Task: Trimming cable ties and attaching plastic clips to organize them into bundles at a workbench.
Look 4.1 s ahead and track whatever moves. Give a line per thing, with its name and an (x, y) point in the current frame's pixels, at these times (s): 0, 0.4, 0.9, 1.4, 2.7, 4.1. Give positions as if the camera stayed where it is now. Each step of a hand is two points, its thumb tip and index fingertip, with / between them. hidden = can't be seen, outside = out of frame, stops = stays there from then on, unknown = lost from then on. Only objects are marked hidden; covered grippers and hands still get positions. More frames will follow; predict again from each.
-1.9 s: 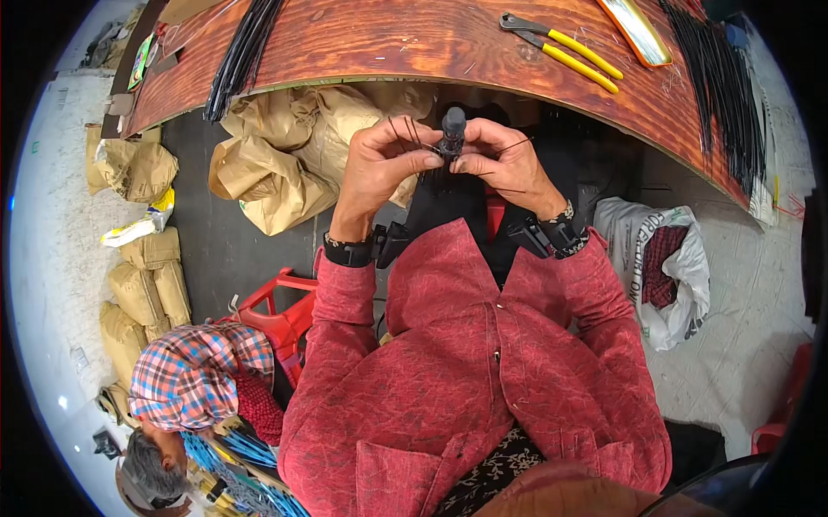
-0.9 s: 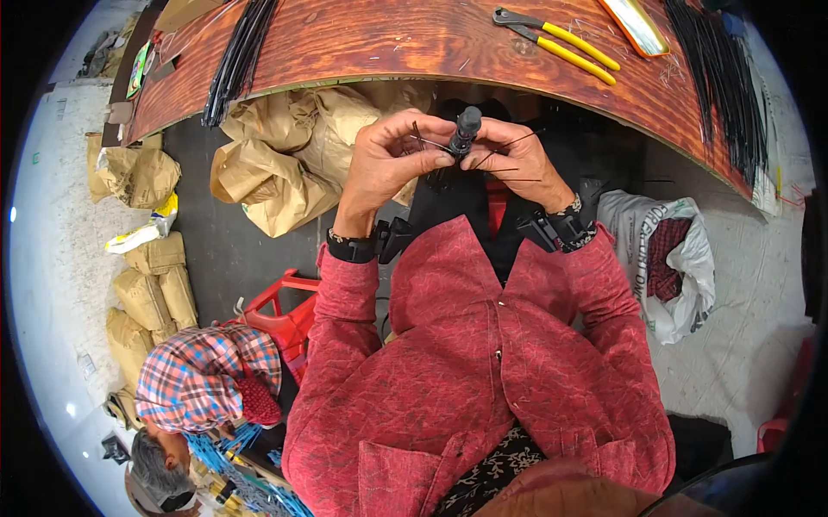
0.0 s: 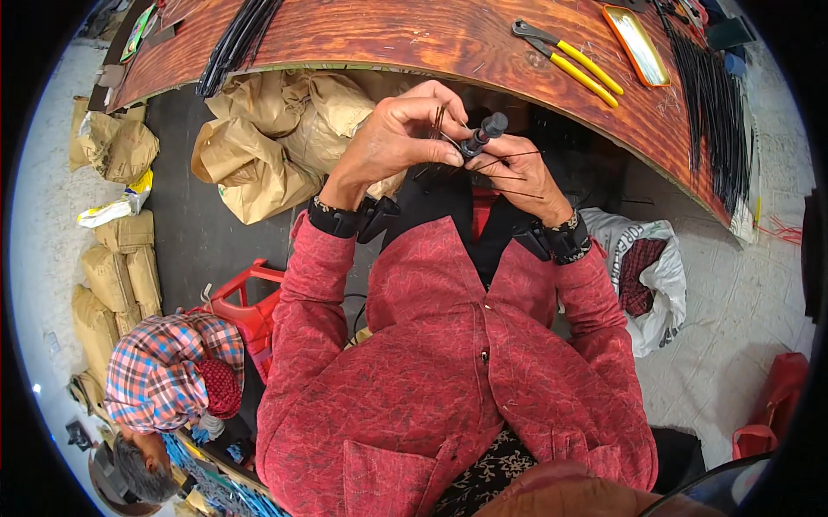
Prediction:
black umbrella frame (shaft with ribs): (471, 149) (451, 152) (413, 132) (410, 120) (389, 131) (383, 130)
left hand: (456, 159)/(455, 141) (442, 167)/(441, 141) (395, 129)/(372, 90) (405, 137)/(388, 109) (389, 137)/(372, 110) (390, 128)/(377, 108)
right hand: (470, 159)/(461, 151) (453, 171)/(444, 152) (418, 146)/(421, 123) (412, 134)/(421, 111) (408, 148)/(415, 133) (406, 141)/(415, 131)

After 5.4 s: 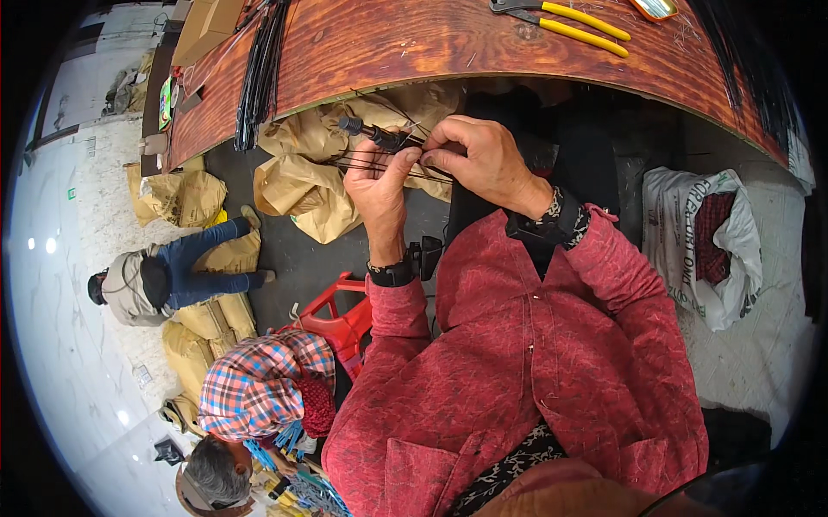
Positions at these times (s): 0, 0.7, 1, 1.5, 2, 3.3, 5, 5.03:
black umbrella frame (shaft with ribs): (404, 146) (400, 146) (404, 148) (415, 161) (415, 168) (460, 142) (452, 121) (455, 120)
left hand: (412, 144)/(392, 131) (407, 138)/(396, 128) (413, 143)/(399, 128) (422, 163)/(411, 142) (422, 179)/(403, 152) (468, 153)/(451, 132) (475, 132)/(469, 116) (475, 131)/(469, 116)
right hand: (433, 158)/(442, 148) (430, 152)/(439, 144) (435, 154)/(443, 148) (456, 137)/(461, 126) (444, 163)/(447, 150) (474, 152)/(467, 133) (482, 110)/(483, 114) (483, 110)/(483, 114)

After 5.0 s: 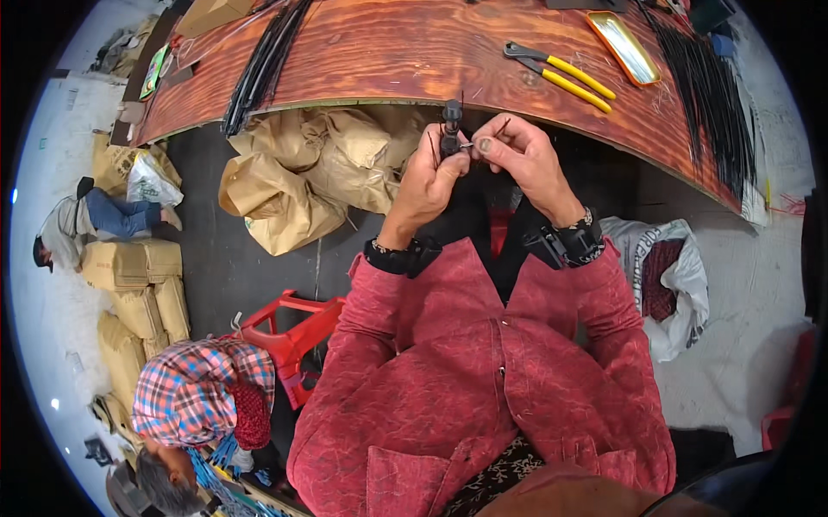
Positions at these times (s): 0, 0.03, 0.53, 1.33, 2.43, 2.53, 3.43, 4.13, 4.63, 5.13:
black umbrella frame (shaft with ribs): (450, 145) (453, 145) (450, 144) (439, 149) (450, 151) (451, 151) (466, 159) (461, 151) (444, 127) (448, 159)
yellow-handled cutting pliers: (556, 71) (556, 71) (556, 71) (563, 107) (520, 150) (520, 152) (533, 189) (523, 181) (488, 164) (508, 187)
left hand: (468, 160)/(465, 144) (467, 159)/(465, 144) (462, 155)/(461, 147) (454, 154)/(460, 139) (469, 156)/(476, 135) (468, 155)/(476, 136) (479, 171)/(494, 146) (477, 166)/(488, 146) (451, 149)/(462, 127) (459, 168)/(476, 152)
right hand: (483, 139)/(480, 144) (483, 140)/(480, 144) (480, 144)/(476, 139) (568, 130)/(559, 148) (563, 161)/(550, 138) (553, 174)/(552, 157) (560, 207)/(550, 196) (540, 188)/(534, 208) (522, 199)/(516, 164) (519, 205)/(517, 180)

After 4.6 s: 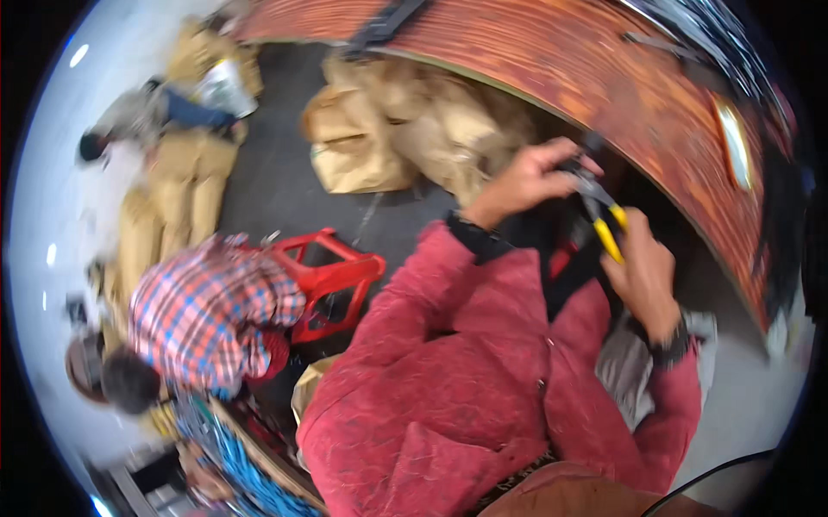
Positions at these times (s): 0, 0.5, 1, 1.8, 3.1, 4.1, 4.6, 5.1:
black umbrella frame (shaft with ribs): (577, 165) (583, 204) (580, 201) (588, 221) (528, 158) (582, 235) (609, 220) (602, 208)
yellow-handled cutting pliers: (602, 217) (610, 246) (612, 242) (608, 266) (696, 193) stops
left hand: (577, 190)/(591, 172) (582, 214)/(594, 200) (582, 211)/(592, 195) (582, 232)/(601, 215) (547, 170)/(557, 146) (524, 178)/(544, 189) (552, 222)/(556, 196) (588, 230)/(597, 172)
right hand: (610, 255)/(619, 224) (606, 259)/(613, 237) (609, 254)/(611, 231) (606, 267)/(595, 306) (696, 204)/(700, 204) (575, 245)/(578, 224) (569, 229)/(571, 213) (566, 216)/(571, 190)

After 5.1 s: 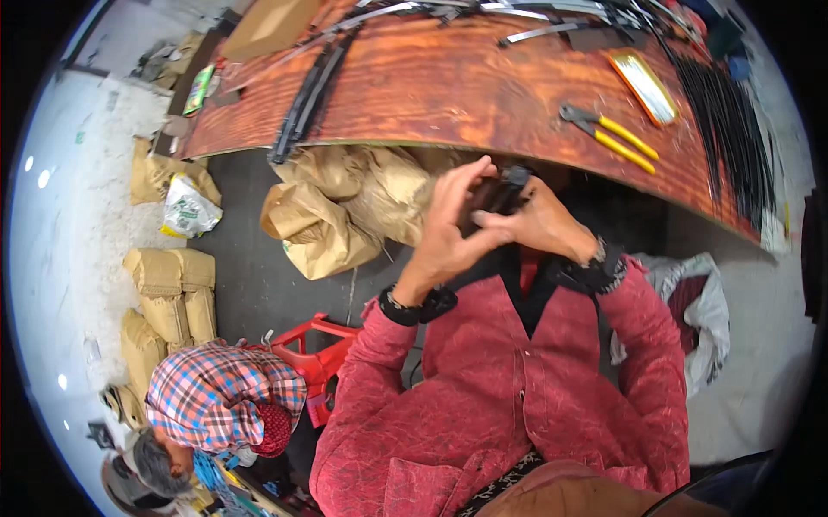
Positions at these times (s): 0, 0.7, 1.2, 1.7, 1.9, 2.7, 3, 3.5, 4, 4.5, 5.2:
black umbrella frame (shaft with ribs): (497, 196) (311, 105) (418, 192) (461, 160) (461, 146) (336, 95) (342, 87) (343, 77) stops
left hand: (503, 225)/(488, 168) (327, 165)/(322, 143) (393, 172)/(416, 164) (403, 152)/(415, 126) (417, 180)/(414, 147) (321, 137)/(329, 130) (327, 137)/(326, 133) (400, 117)/(387, 124) (423, 105)/(411, 111) (417, 112)/(405, 118) (425, 112)/(415, 118)
right hand: (479, 221)/(477, 196) (548, 142)/(537, 139) (489, 242)/(480, 220) (478, 222)/(480, 224) (473, 202)/(479, 209) (490, 182)/(478, 191) (536, 158)/(525, 167) (563, 133)/(553, 137) (563, 141)/(552, 141) (553, 157)/(543, 159) (554, 151)/(547, 156)

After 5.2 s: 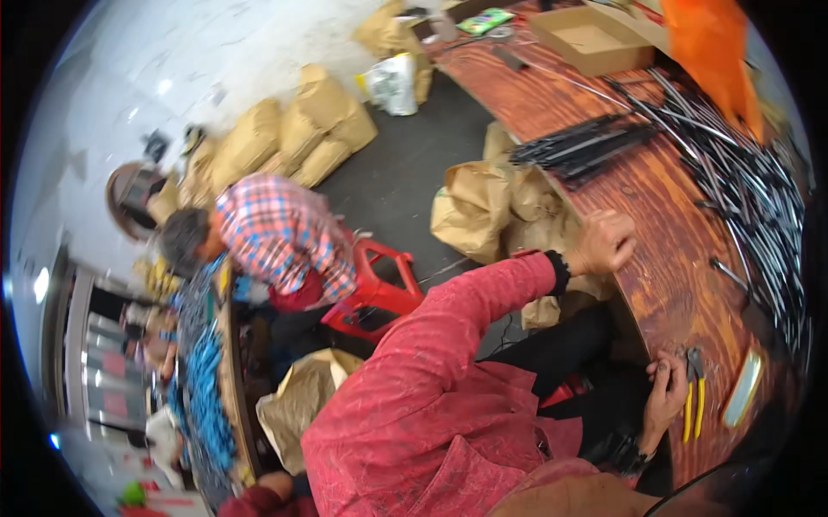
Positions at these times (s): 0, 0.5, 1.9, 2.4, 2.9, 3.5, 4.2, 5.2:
handful of thin black ribs: hidden hidden hidden hidden (762, 434) (708, 329) (767, 319) (701, 246)
left hand: (633, 245)/(624, 241) (635, 234)/(621, 233) (625, 223)/(609, 222) (625, 224)/(608, 222) (636, 226)/(624, 229) (733, 280)/(745, 290) (724, 287)/(746, 301) (709, 238)/(717, 233)
right hand: (666, 359)/(659, 356) (677, 346)/(671, 343) (743, 431)/(743, 438) (741, 446)/(739, 451) (748, 440)/(747, 437) (688, 356)/(684, 358) (760, 322)/(761, 320) (716, 386)/(720, 375)

